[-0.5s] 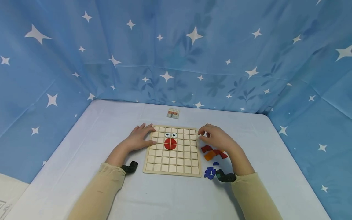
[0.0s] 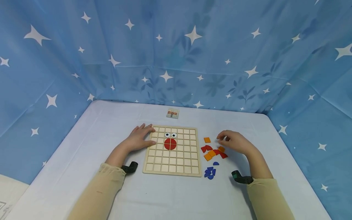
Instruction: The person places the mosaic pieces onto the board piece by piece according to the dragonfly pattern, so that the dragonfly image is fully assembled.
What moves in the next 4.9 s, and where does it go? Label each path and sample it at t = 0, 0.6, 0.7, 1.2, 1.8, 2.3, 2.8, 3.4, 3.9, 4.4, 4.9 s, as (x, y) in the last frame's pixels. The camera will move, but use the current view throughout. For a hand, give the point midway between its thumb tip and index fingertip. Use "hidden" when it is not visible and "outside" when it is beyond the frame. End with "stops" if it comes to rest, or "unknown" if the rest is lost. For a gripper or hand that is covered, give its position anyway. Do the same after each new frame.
orange square tile: (221, 149) (221, 149) (221, 149) (221, 148) (218, 141) (199, 138) (180, 137) (164, 139) (160, 140) stops
right hand: (221, 141) (224, 145) (225, 147) (225, 148) (222, 143) (204, 139) (184, 138) (168, 140) (164, 141) (164, 140) (176, 135)

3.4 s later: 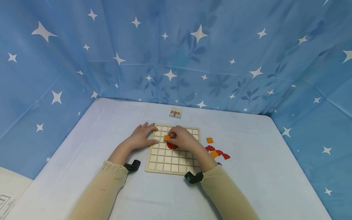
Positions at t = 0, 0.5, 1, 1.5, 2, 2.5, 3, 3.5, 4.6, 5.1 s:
red quarter-circle tile: (211, 148) (211, 148) (211, 148) (211, 148) (211, 148) (211, 148) (211, 147) (212, 144) (206, 139) (188, 135)
right hand: (170, 139) (167, 140) (166, 139) (179, 134) (207, 136) (217, 146) (214, 148) (216, 146) (210, 141) (193, 136)

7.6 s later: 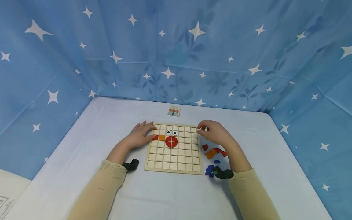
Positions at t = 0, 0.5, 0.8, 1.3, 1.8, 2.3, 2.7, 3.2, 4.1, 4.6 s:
orange square tile: (208, 136) (208, 136) (208, 136) (208, 137) (208, 134) (200, 131) (190, 131) (173, 136) (161, 142) (161, 143)
right hand: (201, 131) (213, 135) (212, 136) (213, 138) (212, 136) (205, 133) (194, 133) (177, 137) (164, 143) (164, 144)

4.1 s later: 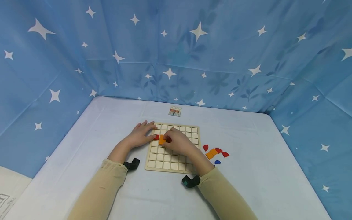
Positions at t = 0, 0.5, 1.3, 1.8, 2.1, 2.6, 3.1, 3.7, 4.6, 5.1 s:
red quarter-circle tile: (225, 154) (225, 154) (225, 154) (225, 154) (225, 154) (225, 154) (224, 151) (225, 151) (201, 139) (177, 139)
right hand: (165, 143) (165, 144) (168, 140) (195, 134) (213, 138) (227, 148) (227, 153) (229, 152) (205, 141) (181, 141)

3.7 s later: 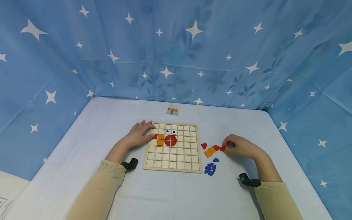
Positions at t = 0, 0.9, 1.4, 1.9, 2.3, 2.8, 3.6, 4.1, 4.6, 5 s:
red quarter-circle tile: (223, 149) (199, 137) (175, 138) (159, 142) (154, 142) stops
right hand: (227, 149) (203, 139) (179, 139) (162, 143) (157, 143) (157, 143) (158, 141) (182, 130) (209, 135) (216, 143)

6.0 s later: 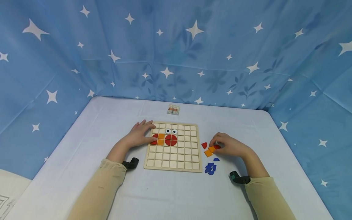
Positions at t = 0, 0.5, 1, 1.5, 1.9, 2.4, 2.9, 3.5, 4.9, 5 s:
orange square tile: (212, 149) (212, 147) (208, 139) (188, 137) (181, 138) stops
right hand: (215, 150) (215, 148) (211, 140) (191, 138) (183, 138) (183, 138) (195, 136) (208, 145) (208, 143) (207, 142)

